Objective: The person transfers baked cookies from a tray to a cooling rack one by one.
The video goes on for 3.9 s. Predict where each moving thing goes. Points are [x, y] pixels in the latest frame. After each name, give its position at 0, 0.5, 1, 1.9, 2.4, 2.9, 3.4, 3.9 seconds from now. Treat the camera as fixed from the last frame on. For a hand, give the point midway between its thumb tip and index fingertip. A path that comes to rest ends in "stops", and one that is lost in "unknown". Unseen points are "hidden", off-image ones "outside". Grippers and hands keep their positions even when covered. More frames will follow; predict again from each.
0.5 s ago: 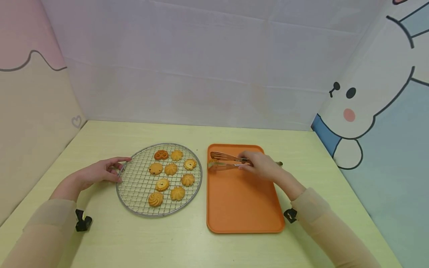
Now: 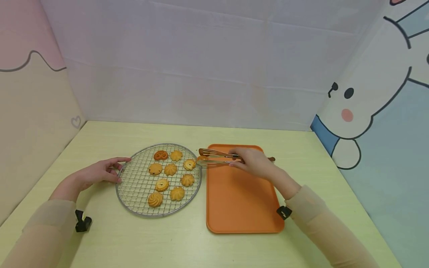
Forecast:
metal tongs: [231, 159] [215, 158] [194, 159] [171, 174] [169, 176] [170, 179] [172, 177] [186, 165]
pretzel-shaped cookie: [202, 159] [186, 158] [163, 161] [144, 180] [143, 183] stops
right hand: [228, 160] [212, 158] [192, 160] [170, 174] [167, 176] [168, 180] [169, 177] [184, 166]

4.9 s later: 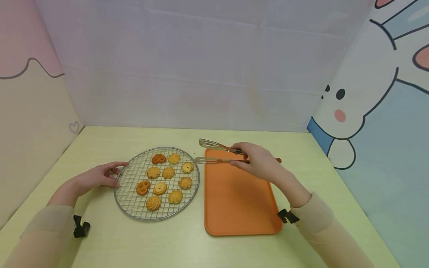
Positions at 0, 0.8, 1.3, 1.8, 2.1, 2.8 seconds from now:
metal tongs: [232, 156] [269, 152] [284, 155] [289, 156] stops
right hand: [230, 157] [266, 154] [280, 155] [286, 156] stops

